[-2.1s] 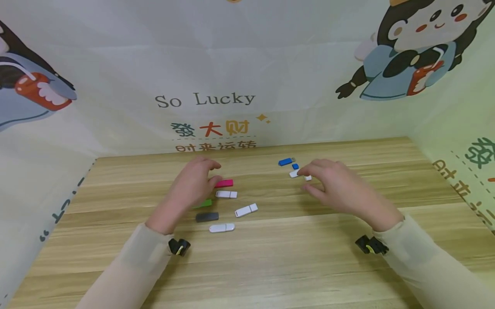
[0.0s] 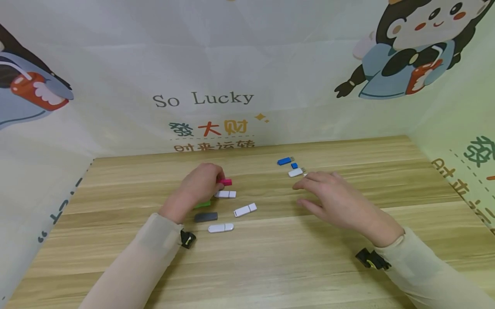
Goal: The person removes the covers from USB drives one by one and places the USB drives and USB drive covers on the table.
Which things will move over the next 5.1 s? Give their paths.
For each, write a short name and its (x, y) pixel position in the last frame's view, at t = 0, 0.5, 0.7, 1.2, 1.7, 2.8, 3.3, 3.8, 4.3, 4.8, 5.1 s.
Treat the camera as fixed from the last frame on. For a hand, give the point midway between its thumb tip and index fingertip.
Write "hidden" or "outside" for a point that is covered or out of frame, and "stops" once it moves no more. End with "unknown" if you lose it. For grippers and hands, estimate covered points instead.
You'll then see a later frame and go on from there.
pink USB drive: (224, 182) (225, 179) (228, 178) (234, 180) (240, 181) (253, 185) stops
pink USB cap: (229, 182) (232, 178) (234, 178) (240, 179) (247, 181) (260, 184) (259, 185) (259, 186) (260, 186) (261, 186) (263, 184)
left hand: (220, 183) (223, 181) (225, 180) (230, 181) (235, 182) (248, 185) stops
right hand: (286, 193) (283, 189) (282, 188) (277, 186) (271, 183) (253, 185) stops

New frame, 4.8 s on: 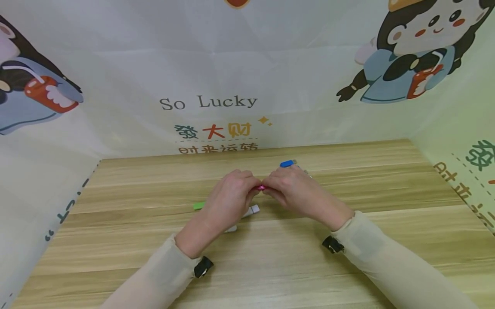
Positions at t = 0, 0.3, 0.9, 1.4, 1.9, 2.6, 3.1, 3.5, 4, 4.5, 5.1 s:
pink USB drive: (259, 187) (259, 186) (257, 186) (260, 185) (273, 183) (296, 182) (309, 182) (313, 183) (313, 184) (311, 185) (307, 186)
pink USB cap: (264, 187) (266, 185) (274, 184) (288, 182) (309, 180) (321, 181) (325, 182) (325, 181) (326, 181) (326, 182) (322, 183)
left hand: (255, 187) (254, 186) (252, 186) (254, 186) (265, 182) (286, 181) (298, 180) (301, 181) (300, 181) (298, 178) (282, 174)
right hand: (255, 187) (256, 186) (264, 184) (276, 183) (295, 182) (307, 182) stops

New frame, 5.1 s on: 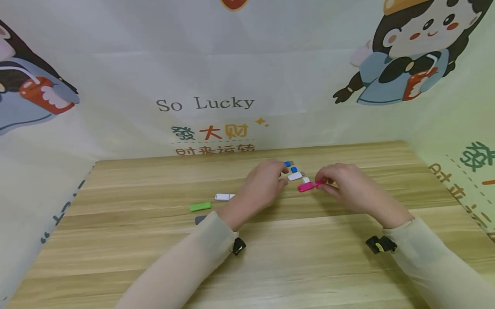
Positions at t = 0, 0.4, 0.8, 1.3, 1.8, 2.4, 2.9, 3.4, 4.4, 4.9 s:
left hand: (279, 175) (264, 180) (248, 184) (234, 186) (230, 186) (224, 184) (221, 183) (224, 188) (222, 195) (224, 193)
right hand: (306, 185) (307, 186) (307, 187) (306, 187) (306, 188) (302, 184) (286, 184) (272, 187) (263, 189) (263, 189)

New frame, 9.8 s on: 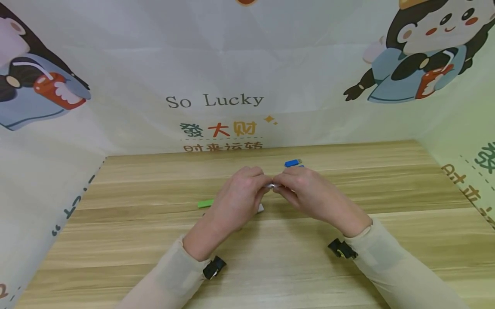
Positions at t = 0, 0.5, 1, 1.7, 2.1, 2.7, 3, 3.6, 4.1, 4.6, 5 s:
white USB drive: (269, 185) (269, 184) (268, 184) (268, 184) (268, 183) (267, 184) (266, 183) (266, 180) (266, 172) (271, 167) (274, 166)
white USB cap: (274, 185) (275, 184) (276, 184) (277, 184) (279, 183) (281, 183) (284, 183) (296, 183) (304, 183) (312, 185) (317, 185)
left hand: (265, 183) (264, 183) (264, 183) (263, 183) (263, 183) (261, 183) (261, 183) (261, 180) (261, 173) (263, 167) (265, 164)
right hand: (264, 186) (265, 185) (265, 184) (266, 184) (266, 184) (269, 184) (273, 184) (284, 184) (293, 185) (299, 187) (304, 187)

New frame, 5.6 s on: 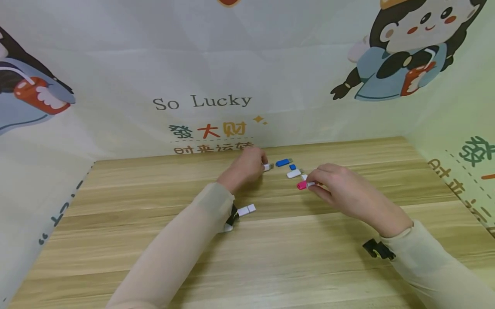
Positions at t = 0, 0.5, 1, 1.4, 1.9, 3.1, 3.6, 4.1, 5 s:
white USB cap: (310, 184) (308, 185) (306, 185) (302, 182) (290, 174) (273, 170) stops
left hand: (259, 164) (258, 165) (257, 163) (255, 158) (249, 159) (225, 180) (221, 186) stops
right hand: (298, 187) (296, 187) (294, 187) (291, 183) (280, 177) (265, 170) stops

